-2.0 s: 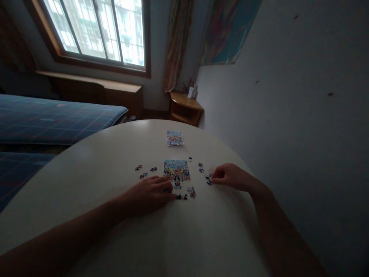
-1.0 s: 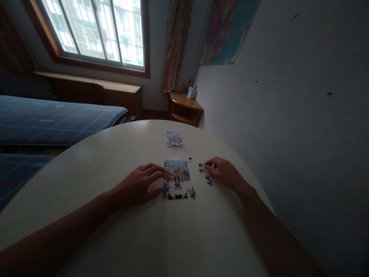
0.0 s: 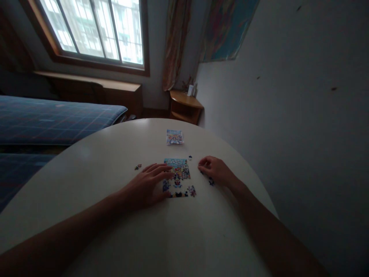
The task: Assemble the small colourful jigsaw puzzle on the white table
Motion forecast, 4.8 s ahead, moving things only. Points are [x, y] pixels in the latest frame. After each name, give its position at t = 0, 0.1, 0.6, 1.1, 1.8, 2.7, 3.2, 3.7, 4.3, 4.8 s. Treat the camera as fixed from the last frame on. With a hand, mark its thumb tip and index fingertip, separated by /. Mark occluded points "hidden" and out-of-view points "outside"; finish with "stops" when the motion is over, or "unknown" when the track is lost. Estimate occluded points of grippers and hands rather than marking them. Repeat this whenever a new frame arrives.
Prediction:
left hand: [167, 193]/[174, 176] [170, 201]/[179, 186] [171, 211]/[183, 200] [171, 211]/[184, 200] [172, 210]/[184, 201] [172, 209]/[182, 202] [162, 175]/[167, 170] [160, 175]/[165, 166] [140, 169]/[137, 169] [139, 170]/[140, 170]
right hand: [200, 167]/[200, 166] [201, 166]/[201, 166] [193, 192]/[192, 187] [196, 184]/[196, 182] [215, 170]/[214, 171] [215, 169]/[214, 170] [207, 162]/[206, 162] [196, 167]/[191, 162] stops

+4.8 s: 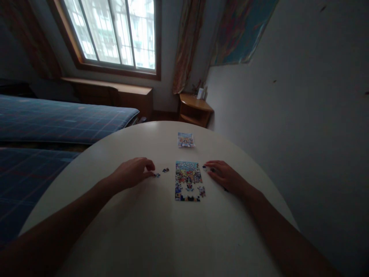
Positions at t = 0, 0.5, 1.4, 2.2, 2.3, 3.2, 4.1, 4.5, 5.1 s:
dark jigsaw piece: [165, 169] [165, 169] [194, 176] [200, 199] [200, 198] [199, 199] [203, 199] stops
left hand: [152, 172]/[152, 171] [160, 168]/[159, 165] [179, 183]/[177, 182] [189, 222]/[198, 210] [189, 222]/[198, 210] [187, 223]/[197, 210] [189, 231]/[204, 207] stops
right hand: [209, 172]/[204, 166] [209, 172]/[204, 166] [197, 181]/[194, 175] [203, 199]/[202, 200] [203, 200]/[203, 201] [202, 196]/[204, 197] [202, 191]/[201, 189] [202, 194]/[202, 189] [202, 196]/[202, 189]

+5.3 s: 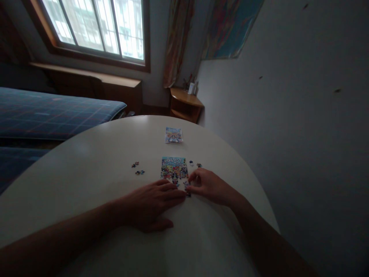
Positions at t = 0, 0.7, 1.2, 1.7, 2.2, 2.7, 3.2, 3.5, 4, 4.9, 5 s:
left hand: [173, 227]/[188, 202] [173, 228]/[189, 203] [173, 228]/[189, 202] [173, 227]/[188, 201] [173, 229]/[188, 202] [174, 227]/[189, 202] [173, 228]/[191, 201] [172, 224]/[189, 200] [162, 192]/[170, 174] [135, 159]/[135, 158] [135, 160]/[135, 160]
right hand: [188, 189]/[189, 183] [189, 184]/[187, 183] [188, 186]/[187, 182] [190, 187]/[188, 182] [188, 188]/[188, 186] [189, 189]/[185, 186] [206, 166]/[204, 165] [214, 164]/[212, 165] [208, 170]/[209, 170] [192, 179]/[190, 169] [189, 183]/[187, 171]

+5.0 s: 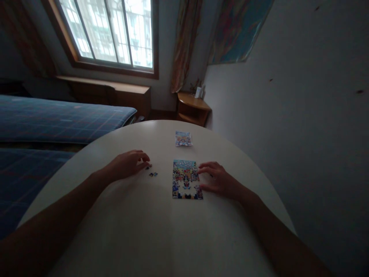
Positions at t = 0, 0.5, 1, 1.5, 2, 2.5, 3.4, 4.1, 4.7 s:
dark multicoloured jigsaw piece: [149, 166] [147, 166] [147, 167] [156, 166] [184, 178] [193, 178] [183, 177] [183, 179] [182, 180]
left hand: [148, 163]/[148, 163] [145, 163]/[148, 165] [147, 168]/[148, 167] [156, 167]/[156, 168] [182, 177]/[179, 181] [183, 194]/[185, 193] [177, 179]/[181, 179] [175, 178]/[178, 178] [178, 180]/[179, 180]
right hand: [200, 186]/[197, 175] [208, 171]/[206, 165] [215, 164]/[215, 161] [212, 164]/[211, 161] [187, 181]/[186, 180] [194, 179]/[193, 179] [185, 182]/[183, 181] [188, 186]/[186, 182] [187, 185]/[184, 181]

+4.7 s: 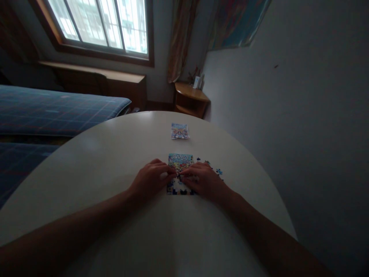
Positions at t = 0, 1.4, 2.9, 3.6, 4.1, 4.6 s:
blue multicoloured jigsaw piece: [146, 169] [146, 169] [180, 173] [187, 175] [187, 175] [190, 174]
left hand: [173, 175]/[175, 174] [145, 160]/[145, 161] [177, 176]/[176, 177] [178, 196]/[185, 188] [179, 195]/[183, 190] [178, 194]/[182, 190]
right hand: [183, 180]/[180, 176] [181, 186]/[175, 178] [183, 177]/[182, 177] [188, 175]/[187, 175] [189, 176]/[189, 177] [191, 173]/[191, 174]

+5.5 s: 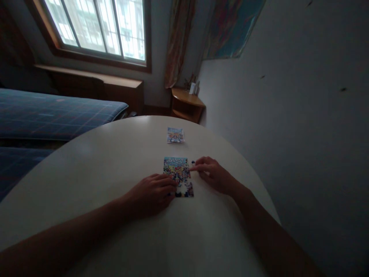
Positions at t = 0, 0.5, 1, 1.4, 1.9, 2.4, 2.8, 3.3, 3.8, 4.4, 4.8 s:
blue and white jigsaw piece: [193, 163] [193, 163] [193, 164] [189, 167] [177, 176] [174, 178] [174, 178] [179, 180] [182, 188] stops
left hand: [173, 195]/[178, 193] [173, 194]/[178, 193] [174, 195]/[178, 192] [172, 193]/[177, 192] [170, 181]/[175, 179] [170, 179]/[172, 177] [171, 179]/[171, 178] [171, 185]/[173, 182] [174, 214]/[186, 206] [174, 213]/[184, 206] [174, 214]/[183, 206]
right hand: [200, 171]/[190, 171] [195, 165]/[194, 160] [195, 167]/[193, 163] [191, 170]/[188, 167] [180, 180]/[176, 178] [177, 184]/[173, 176] [177, 185]/[173, 177] [181, 181]/[181, 181] [183, 186]/[185, 186] [183, 187]/[183, 187] [202, 168]/[201, 168]

